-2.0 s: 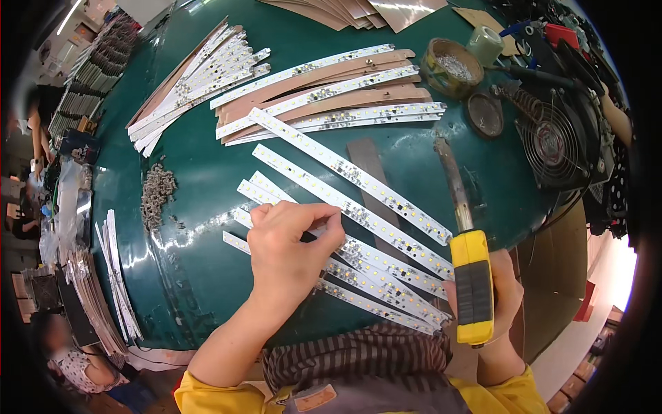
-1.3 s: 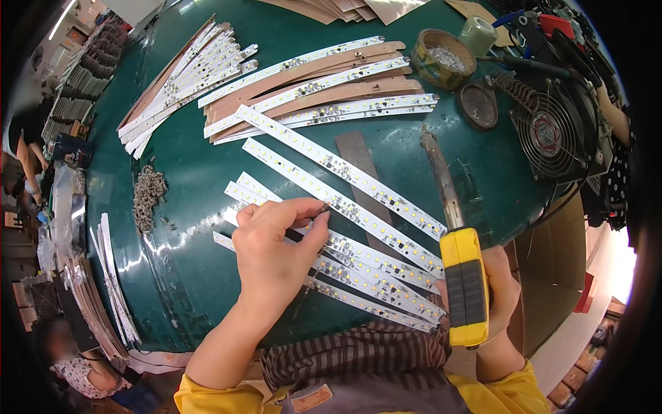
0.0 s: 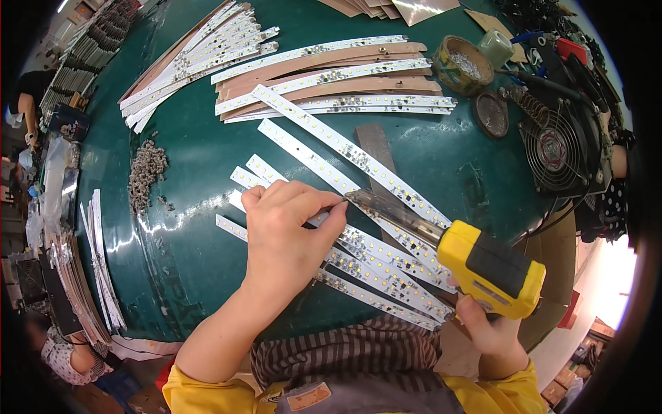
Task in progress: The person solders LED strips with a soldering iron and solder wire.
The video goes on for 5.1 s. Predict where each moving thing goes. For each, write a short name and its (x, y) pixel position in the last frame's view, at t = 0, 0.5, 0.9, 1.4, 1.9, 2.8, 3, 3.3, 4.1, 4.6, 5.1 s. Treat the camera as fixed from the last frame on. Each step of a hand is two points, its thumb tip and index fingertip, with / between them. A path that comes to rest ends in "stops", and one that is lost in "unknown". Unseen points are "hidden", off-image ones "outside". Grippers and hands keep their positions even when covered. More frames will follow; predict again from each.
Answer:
yellow soldering gun: (474, 259) (484, 267) (495, 258) (472, 252) (467, 242) (484, 241) (488, 216) (457, 215) (458, 232) (486, 212) (479, 213)
small gray component: hidden hidden hidden hidden (164, 182) (341, 164) (343, 161) (338, 158) (347, 161) (343, 165) (341, 165)
left hand: (337, 210)/(334, 203) (340, 212)/(336, 207) (341, 211)/(338, 205) (345, 213)/(341, 206) (174, 183)/(166, 180) (335, 177)/(332, 165) (332, 171)/(334, 162) (329, 171)/(327, 159) (331, 175)/(341, 166) (336, 178)/(321, 147) (336, 178)/(322, 141)
right hand: (454, 307)/(459, 266) (456, 312)/(457, 287) (461, 302)/(466, 270) (446, 274)/(470, 249) (456, 268)/(471, 241) (448, 279)/(477, 253) (454, 254)/(489, 224) (447, 244)/(476, 212) (450, 254)/(475, 224) (474, 260)/(480, 220) (463, 258)/(468, 219)

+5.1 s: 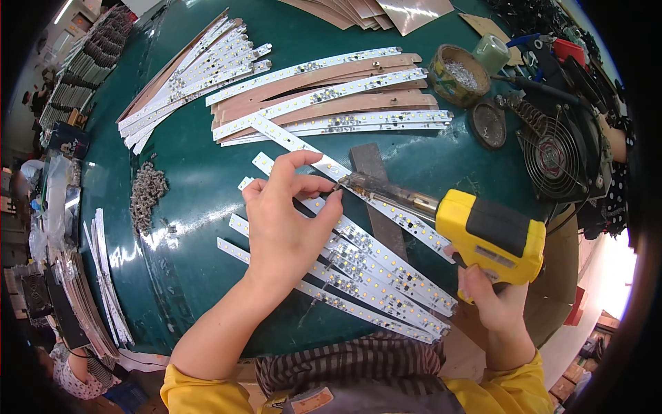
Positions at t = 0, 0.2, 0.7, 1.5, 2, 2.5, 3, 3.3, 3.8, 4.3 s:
yellow soldering gun: (476, 228) (476, 233) (490, 230) (538, 189) (557, 135) (435, 216) (452, 279) (470, 301) (511, 298) (512, 275)
bunch of white LED strips: (346, 254) (346, 254) (346, 254) (346, 254) (346, 254) (346, 254) (345, 264) (351, 279) (317, 316) (113, 281)
left hand: (333, 198)/(318, 163) (333, 197)/(319, 161) (335, 197)/(320, 161) (334, 196)/(319, 159) (332, 197)/(317, 160) (344, 304)/(341, 273) (399, 314)/(425, 298) (421, 315)/(437, 302) (378, 372)/(388, 346) (137, 321)/(134, 297)
right hand: (460, 273)/(465, 234) (462, 276)/(471, 233) (476, 272)/(482, 231) (526, 219)/(520, 192) (554, 168)/(545, 151) (427, 259)/(451, 216) (429, 314)/(450, 283) (422, 337)/(451, 304) (458, 328)/(474, 299) (480, 296)/(492, 272)

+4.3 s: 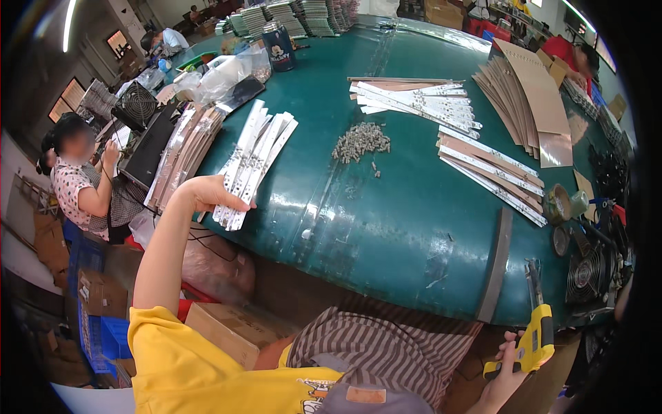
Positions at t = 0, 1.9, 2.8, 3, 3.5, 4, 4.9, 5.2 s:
yellow soldering gun: (536, 333) hidden hidden (627, 219) (590, 300) (591, 237) (552, 261) (566, 293)
small bunch of white LED strips: (496, 191) (496, 191) (496, 191) (496, 191) (496, 191) (488, 195) (485, 236) (491, 241)
right hand: (512, 341)/(524, 329) (504, 400)/(501, 400) outside (419, 408)/(417, 405) (570, 328)/(571, 287) (555, 251)/(581, 231) (523, 276)/(548, 257) (522, 299)/(551, 286)

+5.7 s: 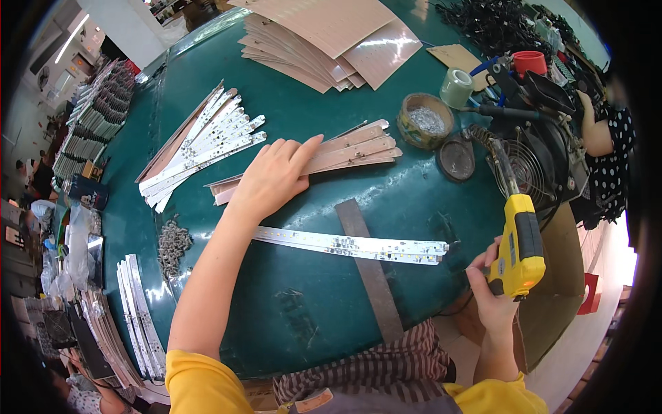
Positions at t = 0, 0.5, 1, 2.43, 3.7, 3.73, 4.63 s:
yellow soldering gun: (519, 238) (517, 246) (521, 252) (467, 252) (490, 275) (493, 275) (506, 306)
small bunch of white LED strips: (346, 245) (346, 245) (346, 245) (346, 245) (362, 278) stops
stack of copper-backed LED strips: (310, 160) (307, 166) (339, 232) (332, 222) (333, 231) stops
white LED strip: hidden hidden hidden (349, 238) (342, 265) (343, 270) (338, 299)
left hand: (301, 179)/(315, 134) (297, 184)/(305, 150) (318, 242)/(332, 214) (319, 258)/(325, 207) (291, 286)/(304, 274) (292, 289)/(305, 276) (315, 319)/(329, 303)
right hand: (464, 275)/(495, 238) (466, 280)/(494, 244) (469, 285)/(497, 249) (434, 283)/(466, 249) (446, 302)/(467, 280) (448, 302)/(469, 280) (460, 331)/(481, 299)

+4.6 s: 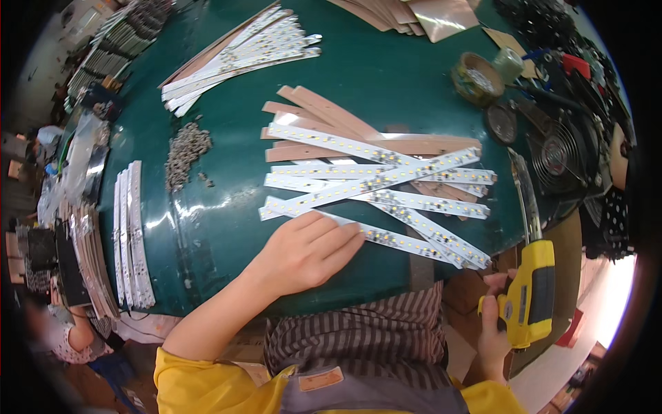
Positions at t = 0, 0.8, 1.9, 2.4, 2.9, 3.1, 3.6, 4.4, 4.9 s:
yellow soldering gun: (533, 279) (517, 280) (496, 299) (491, 308) (488, 309) (484, 316) (469, 318) (476, 315) (480, 307)
small gray component: hidden (215, 181) (368, 244) (363, 241) (364, 240) (364, 239) (366, 241) stops
left hand: (338, 253)/(358, 234) (209, 191)/(205, 186) (356, 255)/(358, 246) (356, 250)/(358, 244) (358, 250)/(360, 242) (358, 252)/(364, 243) (355, 251)/(361, 248) (357, 251)/(360, 246) (360, 252)/(361, 247)
right hand: (484, 298)/(510, 267) (483, 301)/(497, 266) (454, 324)/(457, 297) (450, 333)/(452, 315) (444, 335)/(454, 309) (444, 339)/(451, 315) (438, 340)/(442, 327) (443, 336)/(447, 320) (451, 332)/(455, 313)

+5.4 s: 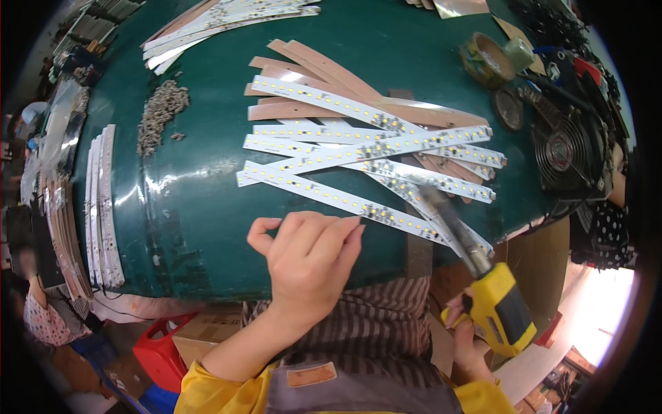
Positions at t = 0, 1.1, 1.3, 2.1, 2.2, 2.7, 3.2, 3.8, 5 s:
yellow soldering gun: (501, 300) (514, 280) (513, 280) (515, 282) (514, 284) (511, 289) (507, 293) (511, 277) (510, 290)
small gray component: hidden hidden (181, 112) (186, 109) (236, 114) (374, 187) (374, 187) (376, 186) (366, 195)
left hand: (351, 231)/(353, 224) (178, 125)/(170, 120) (172, 119)/(174, 111) (184, 122)/(183, 112) (226, 134)/(227, 117) (362, 198)/(368, 185) (362, 195)/(369, 186) (359, 198)/(371, 188) (358, 207)/(358, 196)
right hand: (451, 323)/(459, 289) (469, 299)/(487, 268) (474, 297)/(489, 269) (471, 301)/(488, 271) (466, 303)/(486, 273) (457, 308)/(482, 276) (451, 320)/(469, 283) (461, 267)/(478, 255) (455, 300)/(477, 280)

